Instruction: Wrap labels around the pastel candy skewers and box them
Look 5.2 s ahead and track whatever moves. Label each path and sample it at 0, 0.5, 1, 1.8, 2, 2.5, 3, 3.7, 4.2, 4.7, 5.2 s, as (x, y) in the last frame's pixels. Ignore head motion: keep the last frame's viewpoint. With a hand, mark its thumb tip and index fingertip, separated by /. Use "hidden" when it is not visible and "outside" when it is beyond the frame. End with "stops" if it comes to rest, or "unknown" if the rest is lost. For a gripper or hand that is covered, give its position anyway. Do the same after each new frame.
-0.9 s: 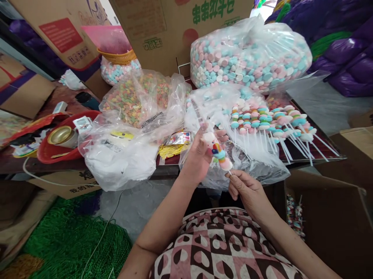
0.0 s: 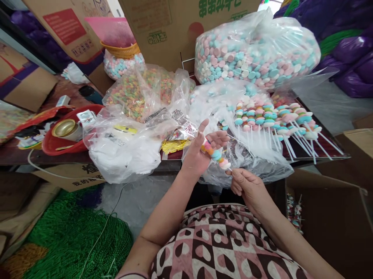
pastel candy skewer: (216, 156) (221, 153) (222, 152) (222, 153) (222, 156) (219, 155) (218, 156) (220, 148) (211, 152) (218, 142) (219, 143)
clear printed candy wrapper: (194, 134) (198, 134) (206, 130) (205, 136) (204, 134) (206, 134) (203, 135) (214, 136) (204, 145) (216, 140) (217, 140)
left hand: (205, 131)/(214, 125) (202, 129)/(216, 131) (226, 140)/(234, 143) (212, 129)/(220, 132) (215, 132)/(224, 135) (224, 138)/(225, 140) (213, 135)/(216, 130) (233, 153)/(232, 149) (215, 139)/(217, 144) (232, 159)/(228, 164) (233, 163)/(228, 168)
right hand: (232, 170)/(228, 175) (238, 169)/(233, 177) (231, 169)/(228, 170) (235, 165)/(232, 166) (236, 166)/(230, 173) (232, 167)/(231, 170) (231, 168)/(228, 168) (231, 168)/(227, 172) (229, 171)/(224, 173) (232, 167)/(228, 173) (234, 166)/(229, 174)

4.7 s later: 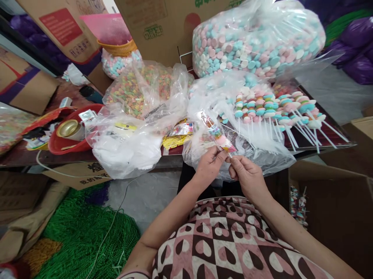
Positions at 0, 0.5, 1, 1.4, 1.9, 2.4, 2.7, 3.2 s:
pastel candy skewer: (217, 134) (218, 135) (217, 137) (206, 138) (236, 144) (226, 138) (170, 128) (163, 125)
clear printed candy wrapper: (214, 132) (216, 133) (216, 134) (204, 135) (238, 140) (230, 134) (170, 126) (163, 122)
left hand: (231, 150)/(228, 156) (232, 154)/(228, 160) (239, 145)/(236, 149) (225, 144)/(227, 152) (236, 159)/(231, 158) (219, 153)/(218, 158) (171, 137)/(176, 145) (167, 132)/(170, 138)
right hand: (231, 158)/(228, 164) (233, 157)/(230, 165) (229, 161)/(231, 175) (234, 161)/(234, 168) (222, 144)/(224, 143) (215, 140)/(218, 134) (184, 139)/(181, 135) (188, 141)/(190, 141)

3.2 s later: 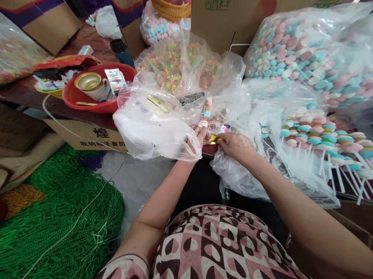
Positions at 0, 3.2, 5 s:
pastel candy skewer: (205, 115) (253, 129) (267, 133)
clear printed candy wrapper: (206, 112) (256, 125) (270, 130)
gold twist tie: (214, 139) (246, 146) (255, 151)
left hand: (206, 124)/(207, 132) (247, 137)/(243, 151) unknown
right hand: (219, 141)/(219, 141) (249, 146)/(245, 149) (260, 152)/(253, 154)

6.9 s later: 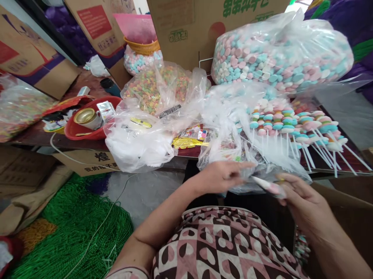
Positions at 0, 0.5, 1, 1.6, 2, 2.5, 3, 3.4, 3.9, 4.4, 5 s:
pastel candy skewer: (273, 188) (325, 222) hidden hidden hidden hidden hidden hidden hidden hidden hidden
clear printed candy wrapper: (269, 187) (328, 226) hidden hidden hidden hidden hidden hidden hidden hidden hidden
clear printed candy wrapper: hidden hidden hidden hidden (197, 135) (203, 133) (241, 152) (245, 157) (249, 159) (248, 153) (246, 148)
left hand: (242, 175)/(249, 164) (197, 131)/(195, 130) (198, 127)/(195, 126) (192, 123)/(191, 124) (194, 130)/(193, 133) (204, 124)/(205, 127) (241, 154)/(234, 159) (241, 153)/(230, 163) (244, 153)/(235, 166) (248, 153)/(239, 164) (239, 148)/(238, 150)

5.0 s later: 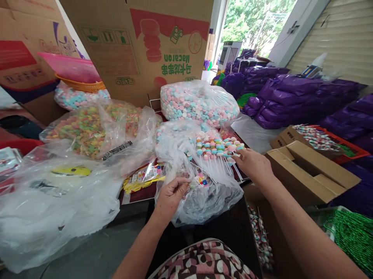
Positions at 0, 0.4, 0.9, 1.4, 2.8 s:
clear printed candy wrapper: (196, 181) (188, 176) (190, 180) (201, 207) (191, 192)
pastel candy skewer: hidden (237, 148) (239, 152) (217, 177) (197, 157)
left hand: (189, 183)/(190, 183) (181, 180)/(181, 178) (180, 182)/(180, 181) (193, 204)/(197, 206) (186, 190)/(186, 194)
right hand: (234, 155)/(236, 155) (244, 155)/(244, 157) (253, 166)/(251, 166) (238, 185)/(236, 185) (206, 153)/(212, 156)

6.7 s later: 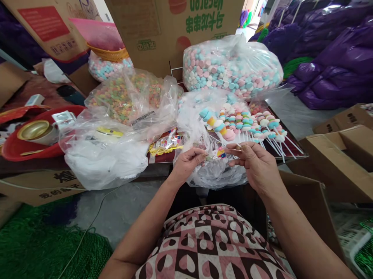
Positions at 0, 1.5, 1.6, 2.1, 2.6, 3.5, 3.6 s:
clear printed candy wrapper: (214, 154) (203, 154) (202, 154) (205, 156) (221, 166) (207, 158) (206, 159)
pastel candy skewer: (217, 125) (235, 139) (235, 152) (239, 158) (248, 121) (252, 156) (242, 166)
left hand: (206, 155)/(207, 155) (196, 152)/(196, 152) (194, 153)/(195, 153) (198, 156)/(198, 155) (210, 165)/(212, 163) (198, 159)/(197, 159) (198, 160)/(198, 159)
right hand: (242, 144)/(238, 148) (255, 157)/(252, 160) (260, 165)/(255, 167) (270, 173)/(269, 178) (267, 157)/(263, 167) (282, 178)/(277, 181) (279, 182)/(275, 187)

